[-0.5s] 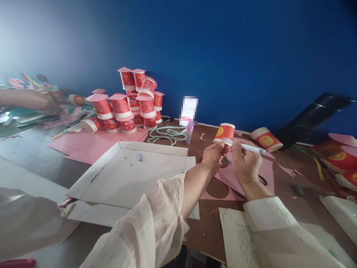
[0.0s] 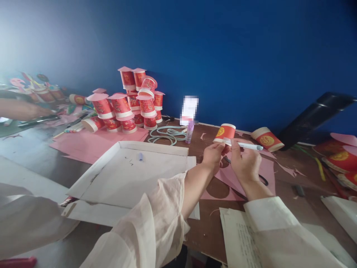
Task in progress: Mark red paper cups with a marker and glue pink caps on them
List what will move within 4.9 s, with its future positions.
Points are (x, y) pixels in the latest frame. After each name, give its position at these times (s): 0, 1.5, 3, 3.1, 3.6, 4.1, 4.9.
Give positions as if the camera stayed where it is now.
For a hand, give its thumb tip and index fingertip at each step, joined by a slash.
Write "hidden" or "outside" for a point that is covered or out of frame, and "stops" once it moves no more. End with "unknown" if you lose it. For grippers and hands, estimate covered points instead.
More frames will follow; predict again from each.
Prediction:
white marker pen: (245, 146) (255, 146) (255, 149) (254, 147) (248, 146) (247, 144) (253, 145)
left hand: (227, 140)/(226, 143) (224, 143)/(226, 143) (220, 144)/(223, 143) stops
right hand: (234, 141)/(231, 141) (244, 140)/(239, 140) (242, 142)/(238, 140) (241, 143)/(237, 141) (237, 142)/(232, 142) (235, 143)/(231, 143) (239, 143)/(235, 142)

